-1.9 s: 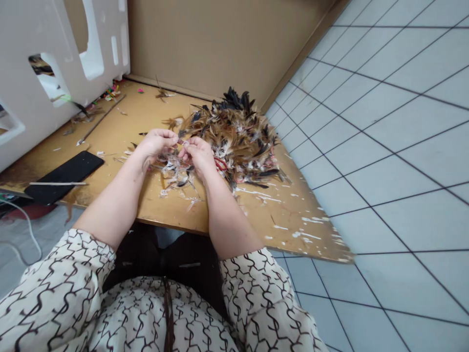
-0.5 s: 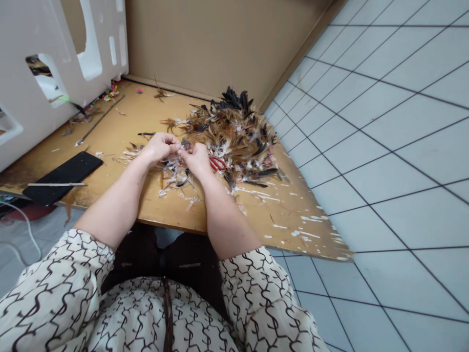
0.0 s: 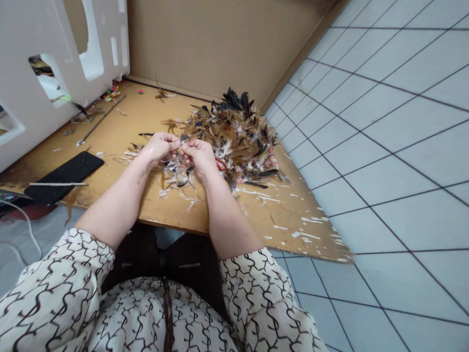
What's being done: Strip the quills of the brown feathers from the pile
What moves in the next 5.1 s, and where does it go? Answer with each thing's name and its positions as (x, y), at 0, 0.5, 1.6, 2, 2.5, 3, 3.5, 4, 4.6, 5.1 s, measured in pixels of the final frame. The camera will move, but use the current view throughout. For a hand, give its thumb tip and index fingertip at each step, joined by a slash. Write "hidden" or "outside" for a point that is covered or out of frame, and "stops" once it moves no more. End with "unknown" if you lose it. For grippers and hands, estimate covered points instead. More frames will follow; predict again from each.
brown feather with dark tip: (183, 140) (186, 142) (174, 122) (175, 119) (183, 131) (183, 132) (184, 134) (182, 135) (177, 126) (188, 139)
left hand: (184, 146)/(180, 148) (185, 149)/(182, 150) (174, 136)/(171, 137) (176, 134)/(170, 136) (187, 142)/(179, 144) (187, 143)/(179, 145) (188, 143)/(180, 145) (187, 142)/(179, 144) (179, 136)/(173, 139) (187, 147)/(182, 146)
right hand: (178, 146)/(183, 147) (179, 145)/(185, 147) (183, 146)/(187, 147) (186, 145)/(186, 140) (181, 141)/(183, 139) (185, 139)/(186, 136) (177, 142)/(182, 145) (176, 147)/(181, 149) (182, 145)/(186, 147) (180, 147)/(184, 150)

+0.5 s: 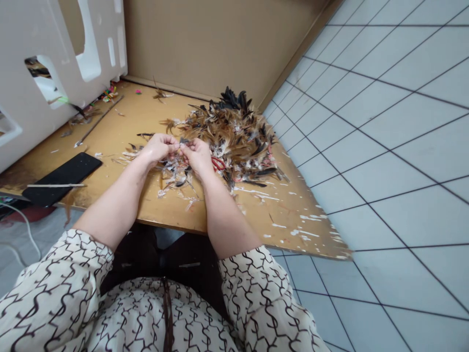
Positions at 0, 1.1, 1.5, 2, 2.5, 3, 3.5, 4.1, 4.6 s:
brown feather with dark tip: (184, 142) (172, 121) (172, 118) (181, 131) (181, 131) (181, 134) (180, 135) (175, 125) (186, 139)
left hand: (183, 149)/(180, 149) (172, 136)/(169, 137) (174, 134)/(168, 136) (185, 141)/(177, 144) (185, 142)/(177, 144) (186, 142)/(178, 144) (185, 142)/(177, 143) (177, 136)/(171, 139) (184, 147)/(180, 145)
right hand: (177, 145)/(183, 146) (181, 146)/(185, 147) (184, 145)/(184, 139) (179, 141)/(181, 139) (183, 139)/(184, 135) (174, 142)/(180, 144) (174, 147)/(179, 149) stops

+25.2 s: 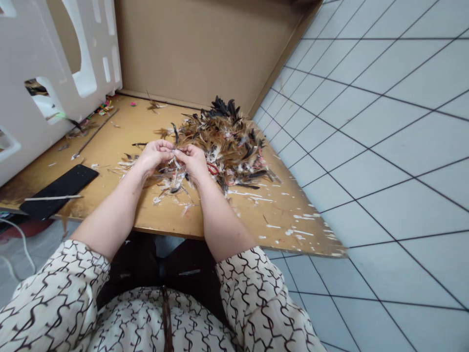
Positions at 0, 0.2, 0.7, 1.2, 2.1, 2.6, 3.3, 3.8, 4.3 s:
brown feather with dark tip: (176, 140) (176, 147) (180, 150) (176, 153) (183, 145) (198, 151) hidden hidden hidden
brown feather with white fluff: hidden hidden hidden hidden hidden hidden (160, 168) (163, 166) (171, 158)
left hand: (175, 156)/(171, 148) (179, 157)/(174, 152) (180, 157)/(175, 158) (180, 157)/(175, 159) (171, 152)/(167, 151) (167, 164)/(167, 160) (168, 163)/(166, 160) (175, 156)/(169, 154) (178, 155)/(169, 157)
right hand: (170, 148)/(177, 152) (172, 148)/(180, 150) (180, 142)/(188, 149) (171, 148)/(179, 151) (187, 142)/(196, 147) (205, 141)/(212, 139) (186, 146)/(187, 144) (166, 161)/(169, 159) (173, 152)/(179, 155)

